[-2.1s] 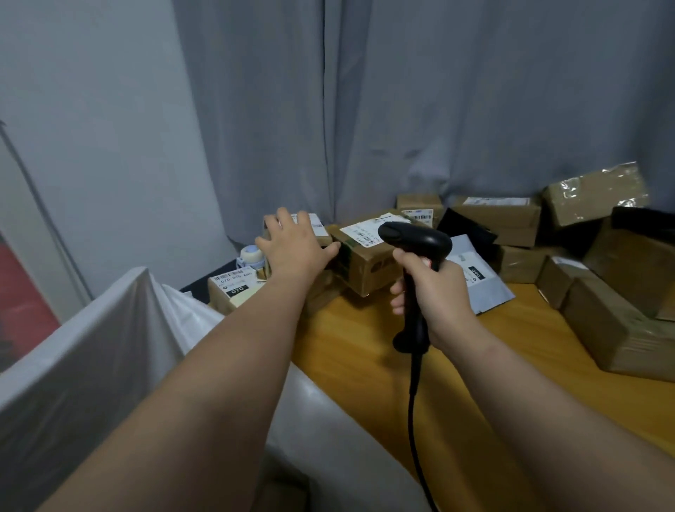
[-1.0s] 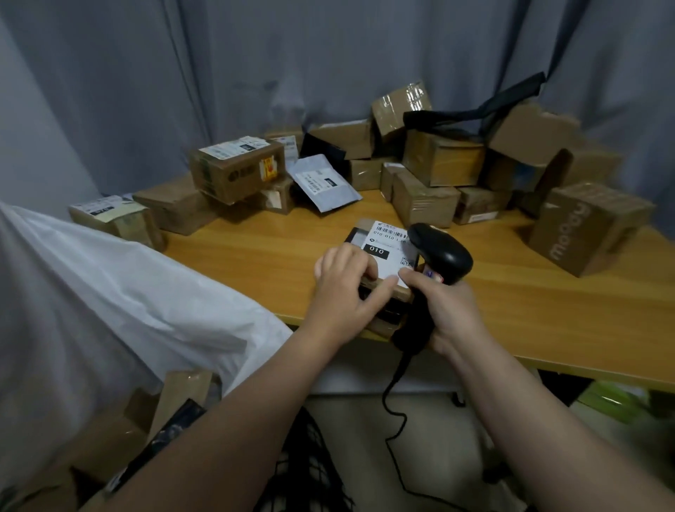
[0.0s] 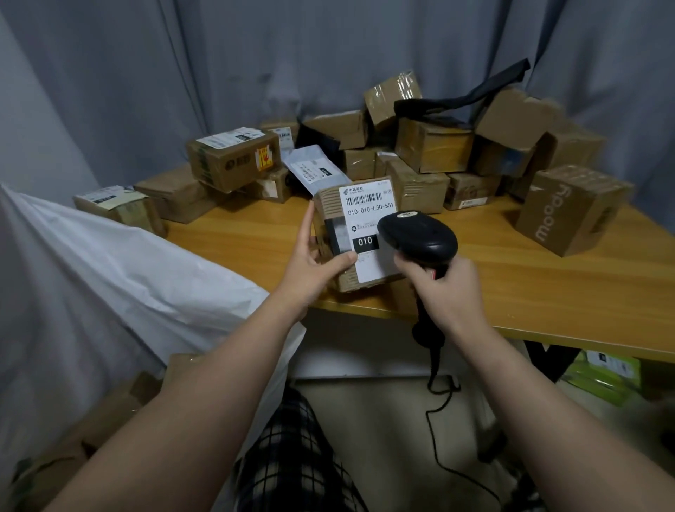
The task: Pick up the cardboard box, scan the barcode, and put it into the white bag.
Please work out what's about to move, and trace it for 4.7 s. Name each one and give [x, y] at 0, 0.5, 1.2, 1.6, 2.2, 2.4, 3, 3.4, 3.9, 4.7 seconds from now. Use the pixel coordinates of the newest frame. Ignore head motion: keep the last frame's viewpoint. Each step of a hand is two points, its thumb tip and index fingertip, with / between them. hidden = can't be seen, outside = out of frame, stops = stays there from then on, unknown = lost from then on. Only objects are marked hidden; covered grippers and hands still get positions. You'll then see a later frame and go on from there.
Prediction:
black barcode scanner: [421, 257] [424, 267] [433, 274] [433, 270] [204, 313] [160, 331] [205, 297] [219, 210] [229, 207] [403, 238]
small cardboard box with black tape, label 010: [359, 233] [357, 234] [357, 233] [352, 231] [94, 319] [83, 348] [140, 412] stops
small cardboard box with pale yellow note, label 070: [120, 210] [120, 210] [120, 210] [120, 210] [120, 210] [120, 210] [120, 210] [120, 210] [136, 220] [351, 261]
left hand: [357, 256]/[315, 199] [356, 256]/[314, 202] [353, 257]/[313, 204] [355, 259]/[305, 201] [105, 346]/[32, 287] [90, 386]/[64, 329] [142, 327]/[134, 314] [162, 217]/[136, 191] [177, 225]/[162, 207] [387, 267]/[373, 222]
right hand: [396, 257]/[416, 279] [398, 268]/[406, 283] [409, 274]/[417, 289] [410, 274]/[416, 287] [183, 325]/[216, 336] [139, 340]/[168, 344] [184, 307]/[210, 320] [195, 204]/[209, 220] [208, 201]/[214, 212] [376, 226]/[382, 230]

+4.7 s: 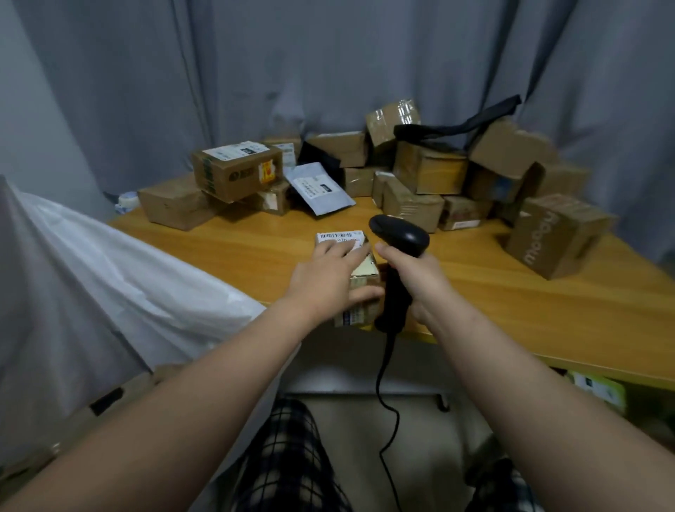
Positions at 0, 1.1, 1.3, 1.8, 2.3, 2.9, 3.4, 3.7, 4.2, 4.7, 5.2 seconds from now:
black barcode scanner: [399, 254] [404, 277] [401, 276] [391, 274] [219, 315] [177, 327] [256, 244] [286, 204] [304, 198] [298, 196] [362, 204]
small cardboard box with pale yellow note, label 070: [348, 274] [338, 246] [338, 247] [327, 249] [93, 305] [105, 359] [51, 357] hidden hidden hidden hidden
cardboard box with yellow-red sticker: [237, 170] [237, 170] [237, 170] [237, 170] [237, 170] [237, 170] [237, 170] [237, 170] [238, 161] [240, 161] [289, 211]
left hand: [382, 282]/[371, 238] [345, 268]/[307, 204] [345, 268]/[306, 204] [340, 271]/[289, 204] [127, 325]/[34, 262] [106, 360]/[114, 338] [187, 258]/[187, 235] [239, 213]/[228, 165] [232, 183]/[237, 149] [229, 185]/[240, 143] [241, 245]/[252, 193]
right hand: [373, 242]/[380, 246] [380, 278]/[385, 283] [376, 279]/[382, 283] [365, 275]/[372, 281] [193, 325]/[210, 336] [157, 336]/[169, 342] [236, 241]/[241, 252] [268, 196]/[270, 208] [288, 188]/[288, 200] [281, 186]/[282, 199] [345, 193]/[343, 204]

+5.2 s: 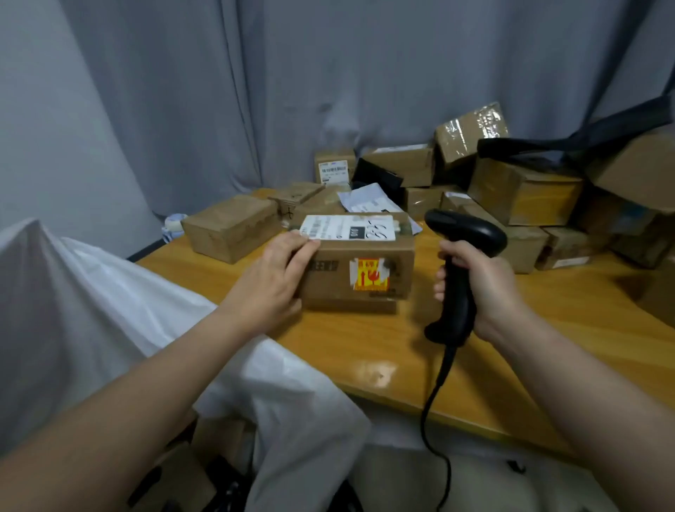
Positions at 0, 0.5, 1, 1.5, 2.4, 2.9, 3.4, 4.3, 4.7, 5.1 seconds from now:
black barcode scanner: [462, 259] [591, 338] [600, 359] [608, 427] [615, 443] [608, 435] [300, 439] [301, 455] [213, 395] [259, 434]
cardboard box with yellow-red sticker: [354, 257] [501, 358] [499, 370] [517, 352] [480, 337] [478, 354] [156, 449] outside outside outside
large white sack: [148, 375] [148, 375] [148, 375] [148, 375] [148, 375] [148, 375] [148, 375] [148, 375] outside outside
left hand: [296, 298]/[312, 239] [430, 357]/[465, 314] [495, 370]/[466, 366] [498, 402]/[431, 313] [467, 386]/[409, 290] [456, 401]/[400, 306] [178, 497]/[132, 405] outside/[139, 458] [20, 457]/[22, 400] [103, 501]/[95, 451]
right hand: [438, 243]/[432, 256] [551, 361]/[553, 337] [545, 376]/[557, 354] [561, 428]/[573, 388] [545, 422]/[593, 423] [540, 419]/[579, 402] [257, 457]/[276, 453] [270, 508]/[275, 480] [145, 418]/[159, 406] [215, 456]/[229, 465]

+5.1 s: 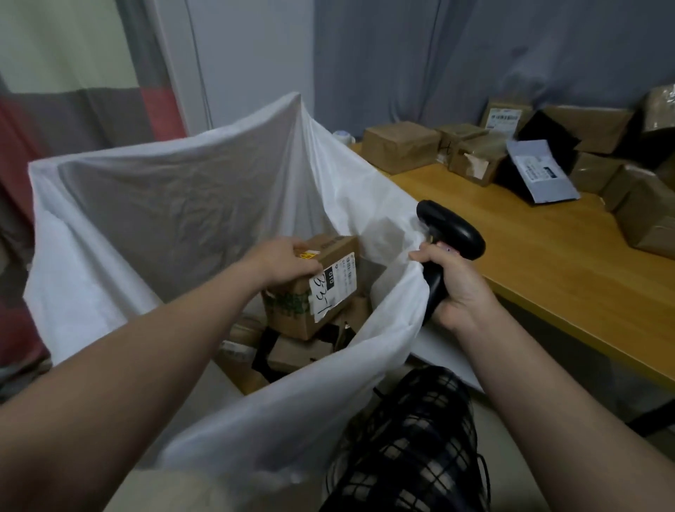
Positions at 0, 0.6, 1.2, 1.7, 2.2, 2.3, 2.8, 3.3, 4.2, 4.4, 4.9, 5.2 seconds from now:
black barcode scanner: [444, 248] [462, 283] [535, 282] outside outside outside outside outside outside outside outside outside
cardboard box with yellow-red sticker: [312, 285] [303, 294] [271, 287] stops
long cardboard box, label 15H: outside outside outside outside outside outside outside outside [635, 247] [659, 272] outside outside
black packaging bag: outside outside outside outside outside outside outside outside [535, 209] stops
large white sack: [232, 290] [240, 287] [471, 262] stops
left hand: [319, 267]/[310, 245] [311, 304]/[300, 269] [442, 252]/[439, 222] outside outside outside outside outside [596, 249]/[561, 192] [631, 240]/[599, 228] outside [653, 246]/[659, 180]
right hand: [405, 257]/[425, 255] [425, 289]/[440, 290] [502, 282]/[505, 283] outside outside outside outside outside outside outside outside outside

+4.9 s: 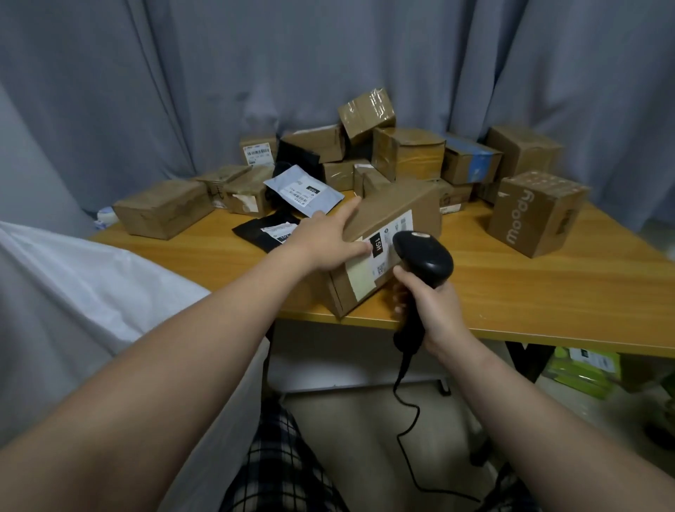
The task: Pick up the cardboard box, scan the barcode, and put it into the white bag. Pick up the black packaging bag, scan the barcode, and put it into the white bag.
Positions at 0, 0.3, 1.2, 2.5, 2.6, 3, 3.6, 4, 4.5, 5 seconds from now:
black barcode scanner: [420, 274] [427, 249] [379, 280] [173, 340] [189, 336] [260, 313] [364, 270] [373, 266] [390, 279] [395, 296]
long cardboard box, label 15H: [380, 243] [360, 200] [299, 206] [64, 439] [76, 433] [158, 406] [170, 412] stops
black packaging bag: [269, 231] [269, 231] [269, 231] [269, 231] [269, 231] [269, 231] [269, 231] [299, 240] [346, 284] [352, 280]
left hand: [373, 241]/[357, 192] [348, 236]/[326, 187] [313, 254]/[268, 213] [86, 422]/[47, 397] [103, 400]/[64, 388] [177, 390]/[154, 393] [309, 267]/[298, 243] [312, 259]/[313, 248] [359, 305]/[353, 316] [338, 273]/[335, 272]
right hand: [394, 270]/[396, 270] [397, 248]/[401, 256] [354, 285]/[358, 289] [160, 358]/[167, 367] [171, 353]/[186, 363] [247, 329]/[257, 337] [342, 264]/[347, 272] [353, 263]/[355, 272] [367, 284]/[369, 281] [378, 304]/[385, 304]

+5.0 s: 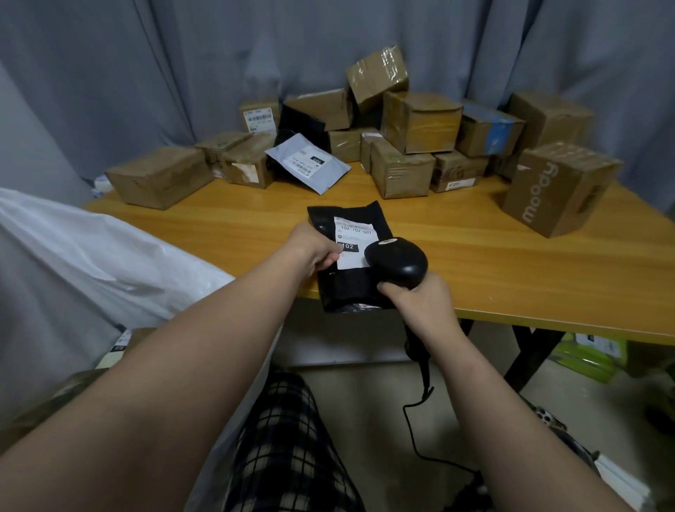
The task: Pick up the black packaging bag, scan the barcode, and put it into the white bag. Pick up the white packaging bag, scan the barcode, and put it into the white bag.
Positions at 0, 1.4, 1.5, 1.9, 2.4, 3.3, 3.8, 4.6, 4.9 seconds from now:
black barcode scanner: [400, 274] [400, 255] [400, 255] [282, 257] [185, 304] [334, 215] [365, 214] [369, 216] [381, 239]
black packaging bag: [353, 257] [339, 187] [341, 189] [190, 204] [50, 300] [97, 319] stops
white packaging bag: [307, 162] [307, 162] [307, 162] [307, 162] [307, 162] [307, 162] [304, 154] [290, 191] [289, 175]
left hand: [340, 249]/[337, 247] [319, 197]/[321, 197] [321, 201]/[324, 199] [180, 225]/[185, 225] [11, 317]/[18, 329] [249, 232]/[246, 218] [303, 183]/[312, 165] [275, 195]/[288, 210] [265, 212]/[254, 197]
right hand: [381, 283]/[388, 283] [372, 257]/[378, 267] [372, 258]/[377, 266] [251, 273]/[270, 287] [167, 321]/[181, 328] [311, 209]/[317, 219] [348, 205]/[350, 213] [352, 208]/[355, 216] [359, 229]/[361, 240]

